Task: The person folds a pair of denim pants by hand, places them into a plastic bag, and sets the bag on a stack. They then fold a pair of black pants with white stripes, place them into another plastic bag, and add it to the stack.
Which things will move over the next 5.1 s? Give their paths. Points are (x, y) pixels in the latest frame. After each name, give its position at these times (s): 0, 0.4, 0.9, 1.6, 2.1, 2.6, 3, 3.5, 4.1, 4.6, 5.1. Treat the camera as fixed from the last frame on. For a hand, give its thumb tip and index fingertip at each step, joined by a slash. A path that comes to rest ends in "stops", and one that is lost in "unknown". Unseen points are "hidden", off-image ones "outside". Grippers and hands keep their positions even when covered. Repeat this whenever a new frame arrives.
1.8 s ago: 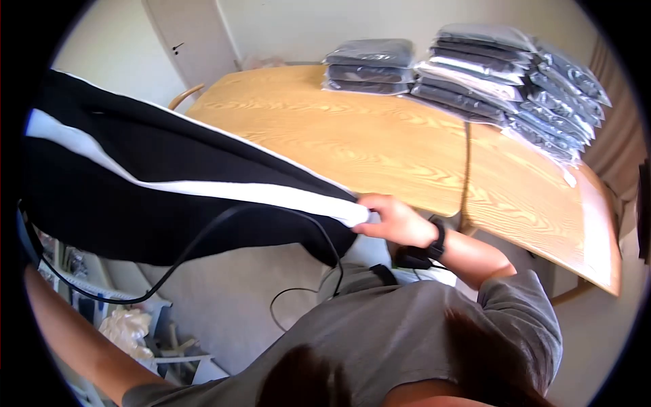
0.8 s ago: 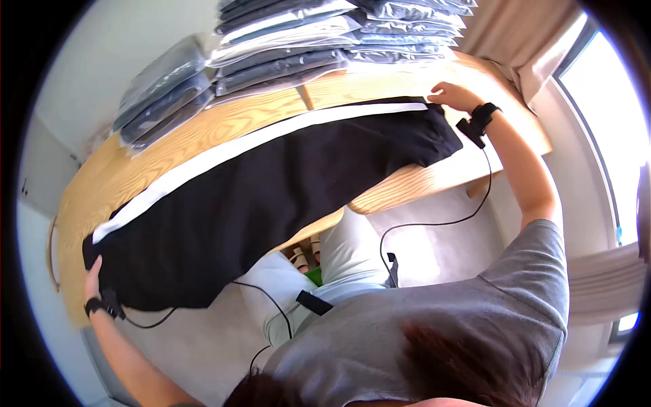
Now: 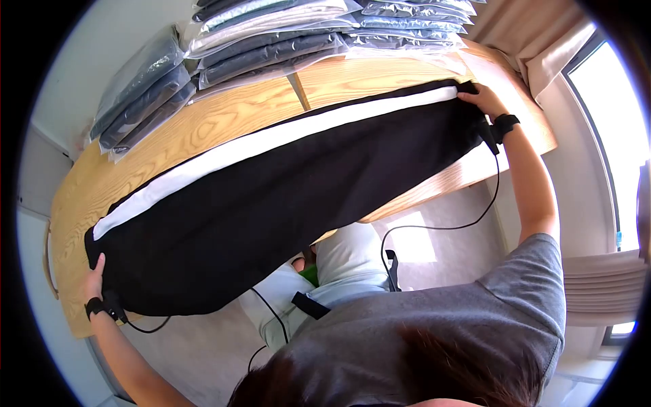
black pants with white side stripes: (280, 193) (294, 181) (295, 174) (301, 176) (301, 173) (307, 168) (304, 167) (301, 175) (275, 185) (249, 188) (241, 195)
left hand: (99, 253)/(86, 256) (126, 194)/(128, 178) (129, 182)/(126, 185) (134, 184)/(132, 187) (134, 183)/(130, 186) (135, 182)/(131, 187) (134, 183)/(132, 187) (143, 174)/(140, 178) (125, 205)/(123, 185) (114, 191)/(114, 187) (104, 193)/(109, 198)
right hand: (457, 92)/(461, 87) (472, 70)/(465, 67) (455, 88)/(454, 94) (456, 102)/(466, 121) (461, 102)/(463, 100) (471, 96)/(473, 105) (460, 98)/(463, 105) (478, 102)/(475, 101) (384, 172)/(377, 146) (341, 195)/(335, 162) (341, 197)/(334, 163)

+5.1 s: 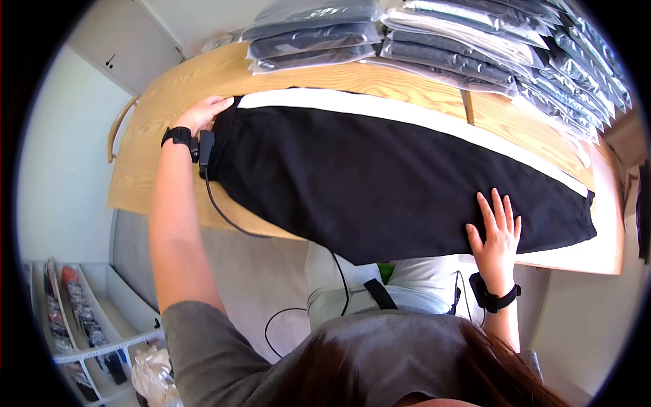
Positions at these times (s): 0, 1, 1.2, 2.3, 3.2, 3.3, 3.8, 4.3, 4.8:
black pants with white side stripes: (392, 173) (403, 192) (401, 192) (428, 205) (426, 206) (420, 205) (392, 197) (393, 196) (403, 172)
left hand: (234, 94)/(233, 101) (358, 247)/(362, 220) (375, 243)/(376, 207) (352, 260)/(366, 249) (355, 268)/(353, 272) (359, 269)/(359, 270) (319, 258)/(351, 226) (220, 209)/(243, 189) (249, 152)/(232, 164)
right hand: (472, 224)/(482, 193) (409, 242)/(404, 226) (415, 218)/(423, 218) (479, 232)/(479, 222) (495, 241)/(495, 218) (489, 248)/(487, 221) (413, 257)/(404, 235) (478, 255)/(468, 233) (484, 190)/(493, 195)

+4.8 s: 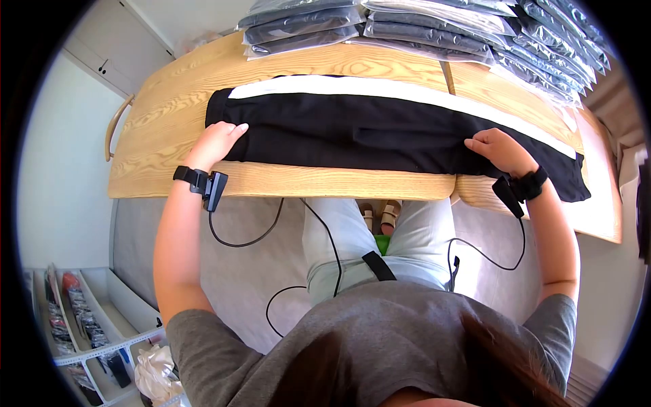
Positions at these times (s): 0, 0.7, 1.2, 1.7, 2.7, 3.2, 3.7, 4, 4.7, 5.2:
black pants with white side stripes: (389, 127) (370, 126) (371, 128) (367, 132) (369, 134) (373, 132) (382, 141) (427, 130) (454, 140) (428, 142)
left hand: (246, 122)/(230, 136) (203, 146)/(206, 141) (207, 135)/(208, 143) (192, 147)/(192, 138) (200, 157)/(201, 154) (228, 144)/(227, 149) (246, 152)/(237, 150) (274, 147)/(275, 121) (381, 164)/(383, 132) unknown
right hand: (468, 140)/(478, 147) (465, 145)/(475, 154) (466, 147)/(478, 155) (466, 148)/(479, 157) (468, 147)/(480, 155) (468, 148)/(481, 157) (400, 162)/(395, 134) (364, 160)/(367, 129) (575, 171)/(585, 174) (586, 156)/(583, 158)

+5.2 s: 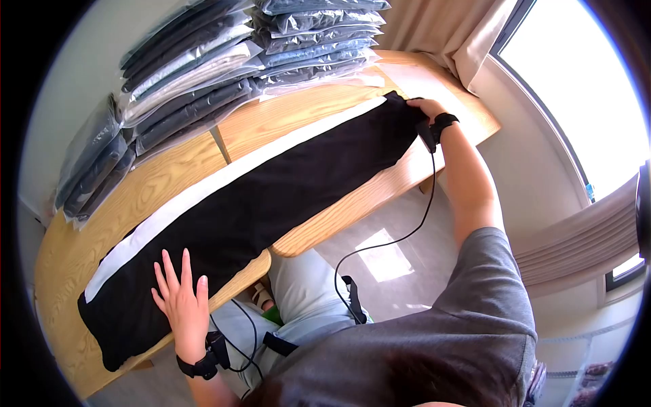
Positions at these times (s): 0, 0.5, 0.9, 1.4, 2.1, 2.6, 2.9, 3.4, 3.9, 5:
black pants with white side stripes: (249, 203) (186, 259) (188, 256) (181, 260) (161, 260) (152, 282) (160, 272) (139, 308) (130, 315) (135, 308)
right hand: (406, 97)/(405, 100) (169, 170)/(177, 146) (205, 258)/(193, 239) (200, 310)/(177, 302) (182, 285)/(167, 256) (196, 285)/(189, 273) (161, 384)/(148, 374) (110, 337)/(110, 323) (100, 300)/(111, 289) (117, 357)/(104, 357)

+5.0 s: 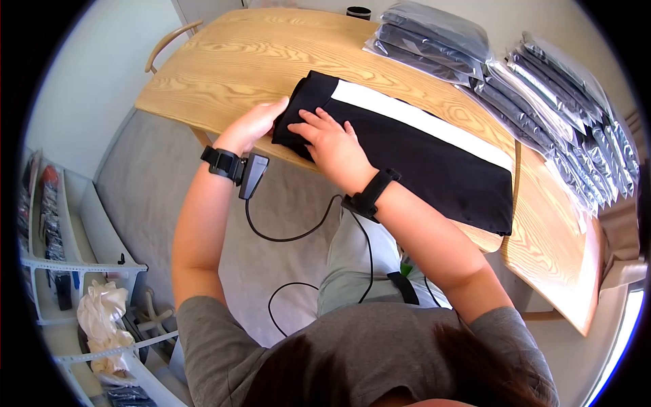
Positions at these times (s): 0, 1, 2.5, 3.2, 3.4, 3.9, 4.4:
black pants with white side stripes: (397, 153) (411, 158) (487, 186) (487, 180) (478, 162) (461, 181) (452, 180)
left hand: (290, 98)/(294, 110) (319, 105)/(306, 111) (518, 171)/(505, 164) (485, 274)/(510, 256) (458, 229)/(449, 190) (452, 227)/(441, 198) (442, 235)/(434, 207)
right hand: (309, 145)/(294, 125) (397, 160)/(401, 127) (530, 172)/(506, 168) (517, 148)/(512, 150) (523, 142)/(514, 141) (502, 181)/(489, 171) (506, 163)/(509, 154)

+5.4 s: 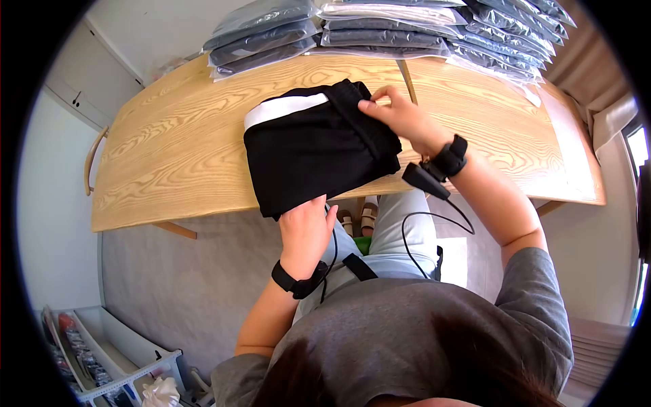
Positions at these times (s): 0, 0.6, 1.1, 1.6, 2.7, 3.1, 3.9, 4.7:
black pants with white side stripes: (320, 148) (325, 146) (338, 128) (330, 139) (356, 112) stops
clear plastic bag: (570, 144) (570, 144) (570, 144) (570, 144) (570, 144) (574, 146) (580, 173) (321, 133)
left hand: (334, 207)/(321, 188) (334, 205)/(323, 183) (346, 202)/(341, 183) (323, 182)/(319, 150) (342, 171)/(344, 139) (347, 167)/(347, 134) (373, 184)/(362, 138) (305, 216)/(317, 183)
right hand: (357, 102)/(371, 103) (368, 109)/(378, 111) (389, 88)/(394, 67) (270, 101)/(282, 89) (532, 118)/(536, 115) (563, 181)/(564, 181) (553, 142)/(538, 146) (323, 243)/(325, 235)

